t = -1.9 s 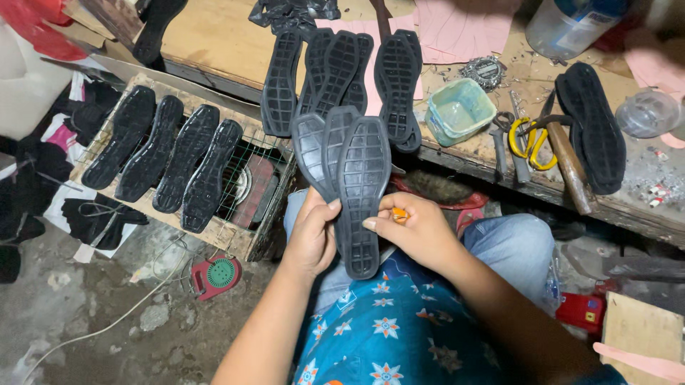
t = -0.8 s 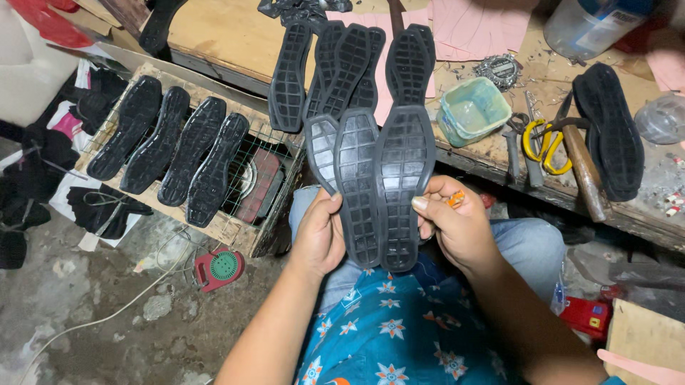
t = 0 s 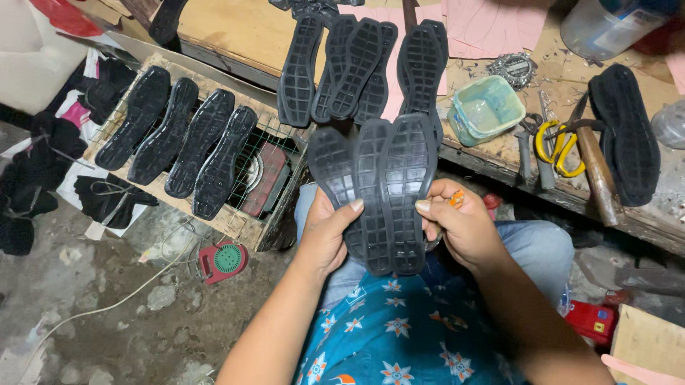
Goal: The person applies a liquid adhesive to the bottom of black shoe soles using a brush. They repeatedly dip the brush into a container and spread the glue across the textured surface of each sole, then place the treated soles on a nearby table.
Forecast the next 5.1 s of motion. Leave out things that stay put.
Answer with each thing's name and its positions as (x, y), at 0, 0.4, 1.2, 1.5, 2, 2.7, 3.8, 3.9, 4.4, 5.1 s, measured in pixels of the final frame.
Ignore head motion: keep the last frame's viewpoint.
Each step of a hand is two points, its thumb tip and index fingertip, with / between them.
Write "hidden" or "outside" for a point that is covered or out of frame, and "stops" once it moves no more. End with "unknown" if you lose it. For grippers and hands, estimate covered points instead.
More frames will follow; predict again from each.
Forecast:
orange-handled glue brush: (454, 201) (398, 197) (375, 199) (560, 170) (648, 174) (672, 179) hidden hidden (424, 262) (643, 137)
black grid-patterned sole: (409, 192) (367, 196) (330, 193) (317, 191) stops
pair of black soles: (355, 187) (258, 192) (322, 177) (342, 180) (343, 192) (342, 193) (234, 218) (234, 224) (277, 243) (279, 230)
black grid-patterned sole: (626, 130) (626, 130) (626, 130) (626, 130) (626, 130) (630, 129) (631, 150) (579, 146) (361, 273) (325, 222)
pair of black soles: (610, 130) (610, 130) (610, 130) (610, 130) (610, 130) (610, 130) (610, 130) (610, 130) (610, 130) (612, 113)
left hand: (360, 205)/(351, 172) (255, 202)/(254, 181) (318, 194)/(327, 165) (346, 199)/(358, 172) (347, 212)/(360, 186) (344, 213)/(356, 187) (240, 227)/(252, 207) (239, 230)/(250, 213) (279, 268)/(305, 247) (272, 232)/(288, 222)
right hand: (424, 204)/(420, 202) (372, 206)/(374, 204) (364, 205)/(367, 189) (537, 168)/(554, 154) (606, 167)/(660, 169) (630, 167)/(663, 164) (641, 205)/(647, 180) (607, 207)/(630, 187) (413, 258)/(401, 239) (602, 133)/(646, 123)

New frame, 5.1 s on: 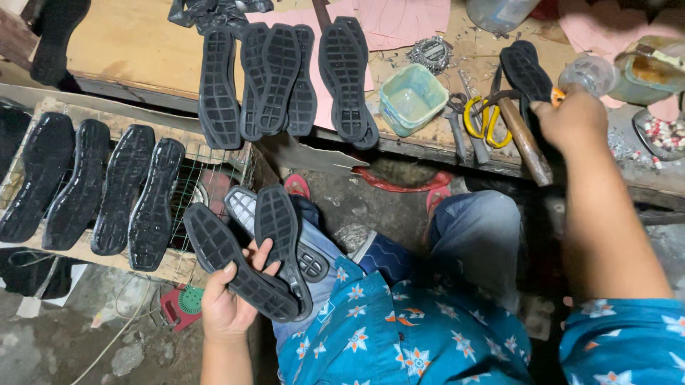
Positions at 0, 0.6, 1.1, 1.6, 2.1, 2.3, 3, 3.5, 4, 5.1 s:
orange-handled glue brush: (558, 97) (579, 93) (489, 141) (380, 200) (361, 188) (393, 164) (376, 247) (375, 203) (391, 195) (375, 205)
pair of black soles: (238, 263) (244, 258) (234, 262) (271, 233) (251, 226) (252, 228) (303, 248) (259, 219) (211, 228) (220, 233)
pair of black soles: (528, 80) (543, 97) (550, 81) (290, 228) (278, 220) (294, 197) (323, 286) (306, 211) (286, 211) (314, 203)
left hand: (231, 267)/(246, 251) (240, 259)/(252, 241) (235, 259)/(246, 234) (315, 235)/(313, 202) (300, 236)/(298, 201) (283, 233)/(285, 200) (318, 268)/(338, 251) (307, 233)/(303, 201) (272, 235)/(259, 205) (254, 243)/(258, 233)
right hand: (523, 100)/(557, 84) (532, 112)/(572, 97) (547, 98)/(565, 80) (351, 221)/(340, 196) (334, 206)/(330, 193) (357, 184)/(353, 171) (376, 258)/(354, 244) (350, 224)/(347, 219) (362, 217)/(349, 208) (348, 226)/(339, 218)

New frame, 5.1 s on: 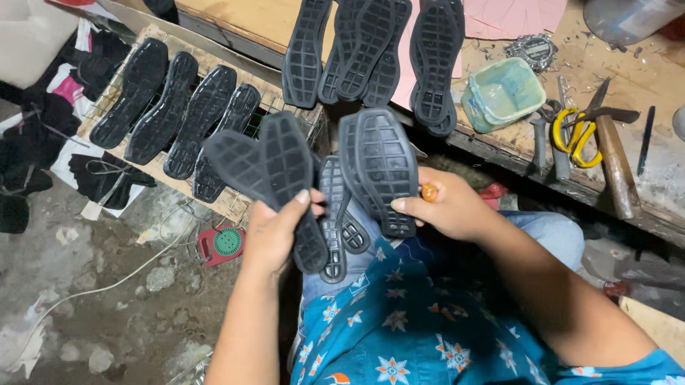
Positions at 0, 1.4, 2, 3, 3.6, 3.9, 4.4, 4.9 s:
orange-handled glue brush: (429, 192) (428, 191) (636, 161) (461, 211) (460, 199) (477, 195) stops
black grid-patterned sole: (352, 231) (381, 231) (552, 155) stops
pair of black soles: (276, 182) (323, 200) (374, 189) (397, 183) (411, 179) (445, 169) (439, 175) (438, 168)
black grid-patterned sole: (333, 219) (377, 220) (582, 117) (587, 110) stops
pair of black soles: (380, 171) (381, 188) (610, 129) (600, 136) stops
stacked pair of black soles: (305, 50) (305, 50) (305, 50) (305, 50) (305, 50) (305, 50) (304, 24) (318, 191)
left hand: (304, 199)/(309, 191) (334, 223)/(358, 193) (356, 182)/(407, 171) (401, 195)/(411, 173) (406, 177)/(431, 178) (334, 92)/(318, 80) (290, 54)/(284, 34) (301, 136)/(302, 123)
right hand: (397, 207)/(389, 197) (406, 219)/(389, 190) (595, 129)/(608, 138) (429, 216)/(425, 212) (424, 210)/(428, 201) (441, 205)/(437, 187) (441, 215)/(438, 204) (440, 208)/(434, 192)

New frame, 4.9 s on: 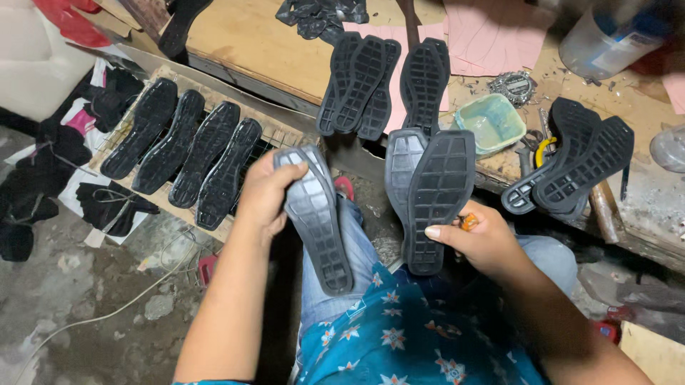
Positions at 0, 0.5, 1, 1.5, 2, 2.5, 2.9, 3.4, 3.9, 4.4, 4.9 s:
orange-handled glue brush: (467, 225) (462, 228) (440, 231) (490, 222) (447, 231) (509, 219) (563, 140) (571, 213) (513, 234) (464, 251) (460, 249)
pair of black soles: (430, 195) (422, 203) (405, 217) (460, 204) (423, 207) (484, 190) (485, 85) (491, 44) (486, 49) stops
stacked pair of black soles: (316, 217) (332, 218) (374, 196) (402, 199) (403, 180) (470, 159) (477, 86) (487, 47) (480, 52) stops
left hand: (299, 165)/(301, 154) (319, 216)/(330, 179) (362, 203)/(375, 172) (361, 205)/(379, 175) (383, 192)/(400, 165) (470, 220)/(473, 169) (493, 66)/(496, 64) (509, 25)/(505, 24) (411, 80)/(403, 55) (354, 105)/(331, 96) (366, 113)/(343, 98)
right hand: (434, 233)/(427, 217) (428, 237)/(426, 230) (411, 239)/(407, 224) (467, 230)/(458, 213) (417, 237)/(414, 229) (479, 213)/(475, 199) (541, 123)/(531, 100) (551, 187)/(528, 174) (493, 220)/(484, 204) (441, 240)/(435, 233) (438, 240)/(436, 229)

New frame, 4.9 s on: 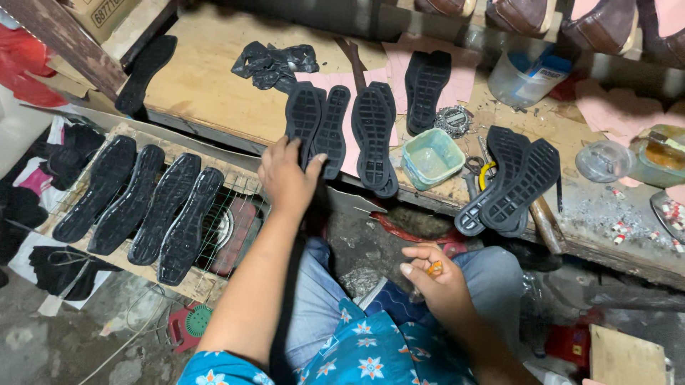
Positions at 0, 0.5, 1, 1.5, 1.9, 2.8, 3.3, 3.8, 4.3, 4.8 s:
orange-handled glue brush: (429, 274) (422, 266) (402, 276) (413, 279) (420, 268) (431, 240) (444, 137) (453, 141) (476, 172) (448, 243)
black grid-patterned sole: (372, 137) (372, 134) (289, 241) (353, 270) (350, 253) (328, 257) (316, 273) (315, 268) (330, 249) (340, 231)
left hand: (325, 154)/(302, 141) (381, 175)/(358, 152) (237, 205)/(277, 191) (290, 216)/(339, 204) (315, 226)/(370, 218) (298, 232)/(324, 214) (290, 247)/(323, 235) (284, 242)/(323, 220) (297, 250)/(337, 207) (310, 242)/(342, 186)
right hand: (407, 268)/(404, 257) (411, 259)/(397, 247) (388, 281)/(377, 269) (389, 290)/(387, 288) (401, 273)/(394, 268) (417, 248)/(412, 235) (428, 150)/(434, 136) (434, 149)/(440, 135) (470, 173)/(464, 170) (417, 257)/(419, 232)

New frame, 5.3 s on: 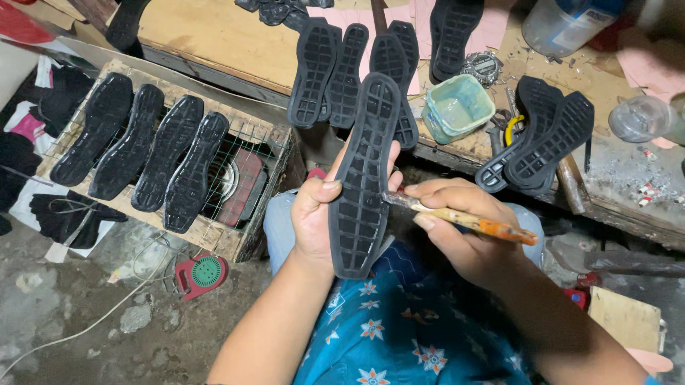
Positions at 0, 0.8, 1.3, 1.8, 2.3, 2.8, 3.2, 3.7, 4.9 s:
orange-handled glue brush: (460, 217) (454, 272) (431, 278) (496, 86) (477, 88) (499, 143) (446, 204) (449, 205) (447, 280)
black grid-patterned sole: (363, 178) (353, 153) (347, 143) (337, 171) (332, 177) (361, 173) (378, 164) (388, 171) (364, 153)
left hand: (332, 184)/(368, 124) (317, 169)/(364, 107) (309, 157)/(354, 110) (302, 166)/(342, 130) (295, 169)/(333, 136) (328, 159)/(363, 121) (349, 159)/(370, 109) (358, 157)/(388, 116) (325, 142)/(363, 100)
right hand: (421, 222)/(428, 206) (418, 269)/(418, 247) (400, 281)/(396, 258) (472, 95)/(482, 82) (456, 97)/(466, 84) (481, 147)/(475, 141) (412, 211)/(419, 195) (418, 215)/(419, 196) (411, 282)/(401, 262)

